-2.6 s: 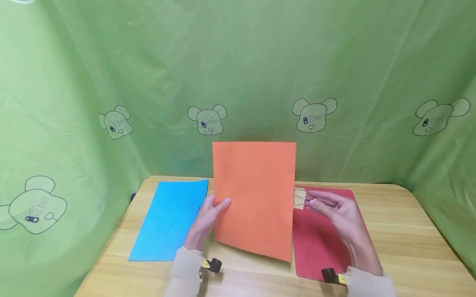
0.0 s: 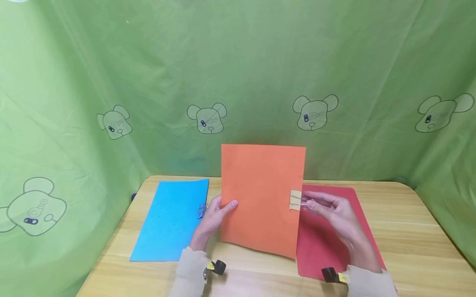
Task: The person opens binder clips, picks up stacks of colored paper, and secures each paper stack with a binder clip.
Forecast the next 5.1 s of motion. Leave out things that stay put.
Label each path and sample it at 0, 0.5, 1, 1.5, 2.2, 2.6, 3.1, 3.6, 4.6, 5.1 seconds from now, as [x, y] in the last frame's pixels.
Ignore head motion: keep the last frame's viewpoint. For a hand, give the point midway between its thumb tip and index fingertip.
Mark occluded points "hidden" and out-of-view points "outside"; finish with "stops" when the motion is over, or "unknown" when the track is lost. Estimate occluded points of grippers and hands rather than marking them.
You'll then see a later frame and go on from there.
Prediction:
orange paper stack: [262, 200] [261, 199] [260, 200] [260, 211] [244, 211] [218, 207] [191, 203] [187, 203] [190, 207] [211, 208]
yellow binder clip: [295, 200] [294, 201] [293, 201] [292, 205] [277, 205] [249, 197] [217, 188] [212, 187] [217, 193] [239, 196]
blue binder clip: hidden hidden hidden hidden hidden hidden [230, 185] [230, 185] [233, 192] [260, 197]
left hand: [250, 199] [249, 199] [249, 199] [246, 196] [233, 191] [211, 189] [185, 187] [182, 187] [185, 189] [208, 188]
right hand: [317, 197] [316, 198] [314, 196] [312, 198] [296, 200] [279, 197] [258, 184] [246, 174] [246, 181] [269, 186]

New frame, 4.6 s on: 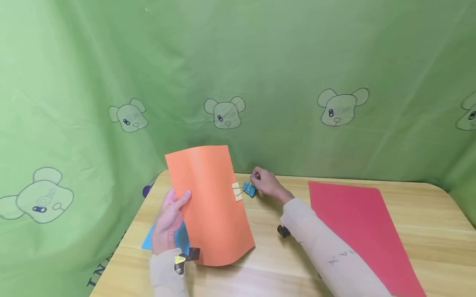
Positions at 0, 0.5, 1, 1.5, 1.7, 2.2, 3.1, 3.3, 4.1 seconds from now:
orange paper stack: [210, 205] [233, 209] [260, 215] [268, 225] stops
yellow binder clip: [237, 191] [261, 195] [288, 204] [299, 220] stops
blue binder clip: [250, 189] [279, 195] [321, 203] [379, 216] [402, 223] [430, 227] [445, 227] [439, 225] [435, 225]
left hand: [204, 187] [227, 186] [252, 188] [259, 198] [261, 200] [259, 198] [269, 190] [297, 192] [340, 205]
right hand: [263, 178] [288, 184] [330, 191] [395, 202] [425, 209] [449, 214] [464, 218] [459, 217] [457, 216]

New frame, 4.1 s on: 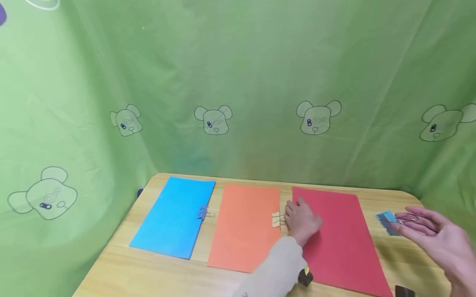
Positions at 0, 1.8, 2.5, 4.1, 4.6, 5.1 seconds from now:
blue binder clip: [389, 223] [395, 226] [399, 230] [393, 225] [386, 214] [385, 209]
red paper stack: [335, 235] [335, 235] [335, 235] [335, 229] [331, 226] [312, 208]
left hand: [317, 206] [311, 209] [310, 206] [326, 217] [326, 213] [306, 200]
right hand: [410, 216] [417, 219] [417, 221] [414, 218] [409, 211] [411, 206]

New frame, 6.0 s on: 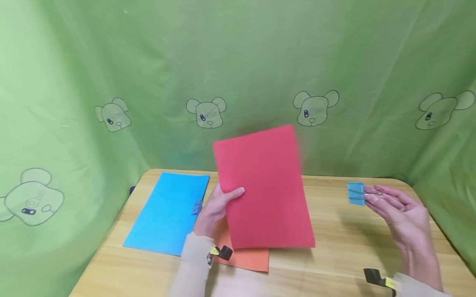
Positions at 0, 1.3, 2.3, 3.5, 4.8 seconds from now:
blue binder clip: [356, 194] [334, 197] [328, 193] [310, 196] [298, 199]
red paper stack: [264, 190] [254, 196] [254, 192] [253, 192] [258, 194]
left hand: [255, 183] [246, 187] [244, 185] [244, 185] [248, 187]
right hand: [384, 193] [359, 193] [355, 193] [337, 194] [323, 196]

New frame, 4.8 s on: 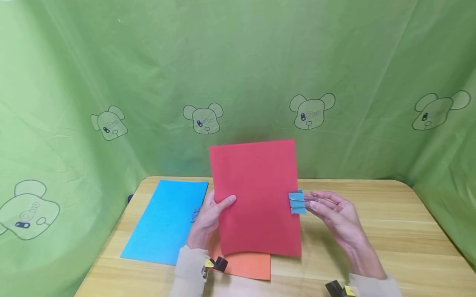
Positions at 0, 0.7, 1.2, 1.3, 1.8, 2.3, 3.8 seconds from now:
blue binder clip: [297, 203] [296, 202] [298, 201] [299, 201] [298, 199] [320, 208] [357, 234]
red paper stack: [257, 199] [260, 199] [262, 199] [262, 200] [262, 199] [283, 209] [325, 235]
left hand: [246, 192] [249, 192] [251, 192] [251, 192] [251, 192] [272, 199] [315, 215]
right hand: [323, 199] [321, 198] [323, 197] [323, 196] [322, 195] [346, 195] [393, 219]

